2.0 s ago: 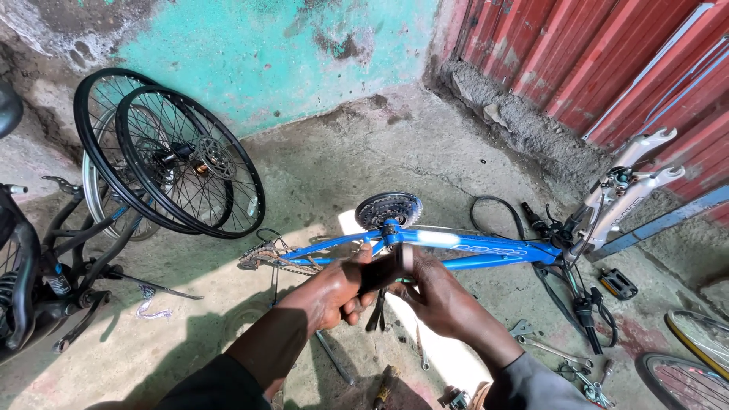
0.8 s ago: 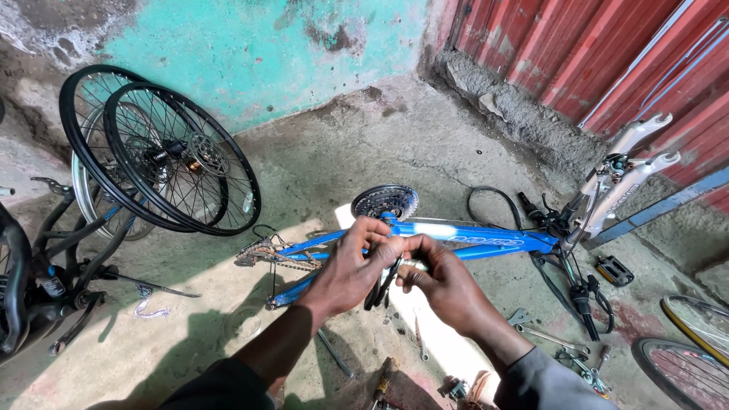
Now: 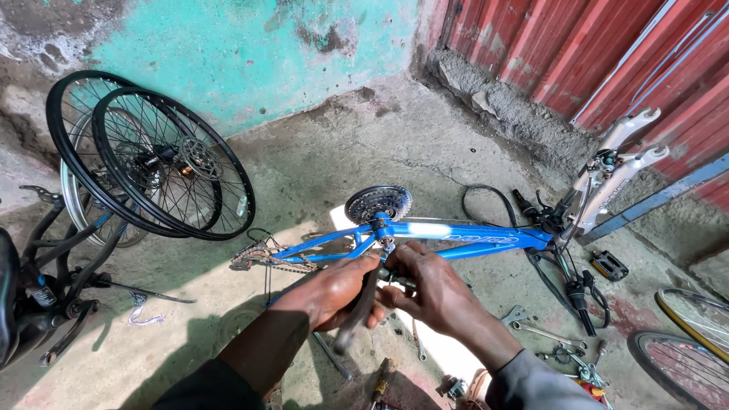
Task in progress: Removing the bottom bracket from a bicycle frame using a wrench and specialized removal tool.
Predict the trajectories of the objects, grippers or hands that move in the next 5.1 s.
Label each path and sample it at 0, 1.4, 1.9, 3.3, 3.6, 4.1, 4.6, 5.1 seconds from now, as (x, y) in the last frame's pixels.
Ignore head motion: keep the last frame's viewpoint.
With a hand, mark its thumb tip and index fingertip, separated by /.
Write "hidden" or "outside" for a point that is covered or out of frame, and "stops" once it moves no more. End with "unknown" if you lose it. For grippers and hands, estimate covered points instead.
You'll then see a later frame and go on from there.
black crank arm: (358, 312) (429, 255) (393, 241) (392, 281) (398, 295) (384, 313) (384, 319) (364, 334)
crank puller with black handle: (393, 280) (392, 332) (409, 277) (417, 291) (415, 296) (416, 287) (412, 285) (425, 279)
left hand: (373, 252)/(382, 276) (402, 266)/(387, 280) (413, 245)/(393, 240) (399, 302)/(399, 275) (405, 302)/(402, 278) (402, 289)/(395, 275) (397, 280)/(390, 274) (377, 293)/(367, 288)
right hand: (386, 293)/(392, 276) (401, 295)/(403, 302) (397, 290)/(396, 278) (412, 297)/(418, 285) (413, 293)/(422, 290) (406, 289)/(412, 283) (404, 287)/(411, 279) (418, 279)/(424, 265)

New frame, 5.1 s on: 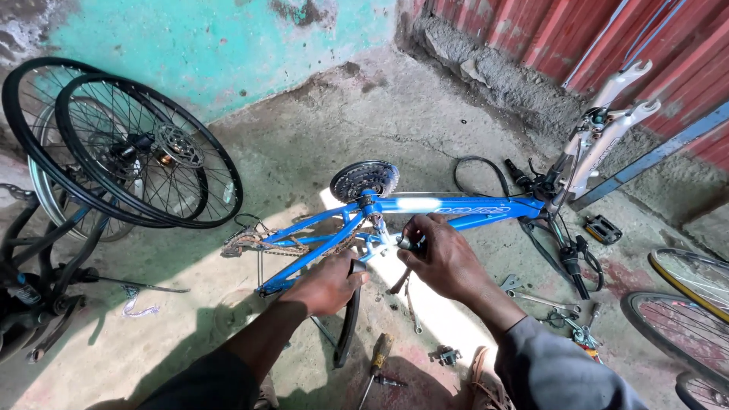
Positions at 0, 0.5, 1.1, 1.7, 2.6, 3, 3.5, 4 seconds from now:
black crank arm: (349, 315) (315, 347) stops
crank puller with black handle: (408, 256) (389, 243) (382, 266) (635, 151) (464, 199) (440, 211) (443, 201) (422, 199)
left hand: (360, 273)/(351, 268) (385, 255)/(388, 252) (392, 248)/(391, 227) (357, 255)/(348, 220) (352, 306)/(335, 293) (358, 305)/(339, 292) (356, 320)/(328, 320) (360, 320)/(342, 306)
right hand: (401, 257)/(407, 242) (399, 250)/(402, 233) (405, 245)/(412, 247) (576, 163)/(559, 165) (470, 186)/(454, 208) (443, 202)/(429, 214) (449, 195)/(438, 212) (439, 197)/(422, 212)

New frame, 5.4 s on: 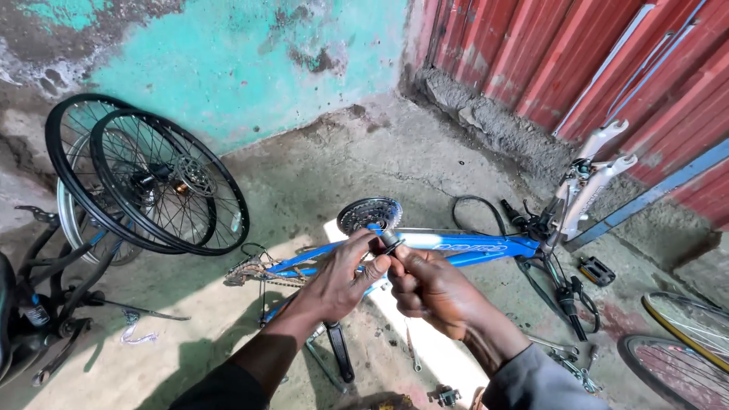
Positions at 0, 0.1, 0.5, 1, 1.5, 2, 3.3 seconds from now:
crank puller with black handle: (387, 246) (392, 241) (405, 245) (373, 276) (394, 245) (361, 332) (385, 343)
yellow-handled screwdriver: (373, 409) (373, 409) (373, 409) (373, 409) (373, 409) (373, 409) (370, 394)
left hand: (383, 260)/(388, 252) (382, 259)/(381, 256) (381, 257)/(402, 255) (345, 234)/(390, 264) (359, 233)/(401, 262) (383, 298)/(379, 312) (326, 313)/(306, 304)
right hand: (401, 245)/(401, 269) (405, 242)/(402, 265) (415, 271)/(417, 273) (384, 288)/(398, 310) (395, 297)/(401, 304) (374, 313)/(386, 326) (373, 408)/(381, 392)

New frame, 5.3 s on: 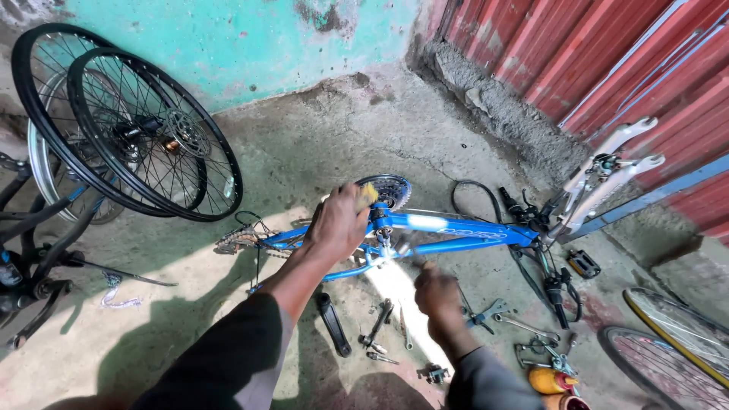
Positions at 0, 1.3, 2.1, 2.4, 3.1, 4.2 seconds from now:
yellow-handled screwdriver: (364, 198) (440, 197) (422, 206) (439, 200) (440, 196) (436, 203)
silver wrench with splined socket: (415, 260) (528, 163) (463, 178) (511, 147) (508, 149) (466, 159)
left hand: (366, 208)/(355, 195) (445, 207)/(443, 193) (432, 212)/(423, 199) (443, 210)/(438, 196) (445, 209)/(441, 193) (442, 215)/(437, 203)
right hand: (423, 271)/(420, 271) (491, 192)/(481, 190) (462, 210)/(462, 229) (493, 183)/(483, 194) (491, 182)/(477, 191) (461, 192)/(451, 206)

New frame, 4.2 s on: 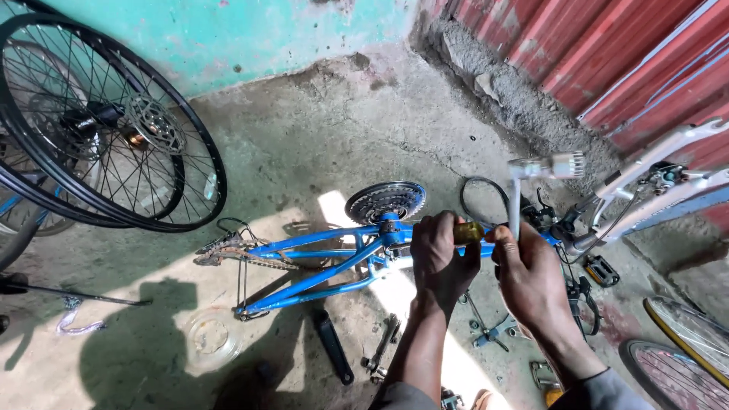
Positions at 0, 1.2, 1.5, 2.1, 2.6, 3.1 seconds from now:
yellow-handled screwdriver: (461, 232) (444, 213) (456, 211) (388, 262) (389, 258) (420, 276)
silver wrench with splined socket: (517, 188) (599, 178) (529, 199) (455, 227) stops
left hand: (467, 245)/(462, 231) (460, 226)/(448, 206) (452, 223)/(450, 216) (407, 248)/(395, 250) (398, 240)/(404, 242) (380, 246)/(400, 246)
right hand: (501, 226)/(484, 242) (548, 218)/(535, 224) (538, 250)/(524, 253) (464, 264)/(479, 289) stops

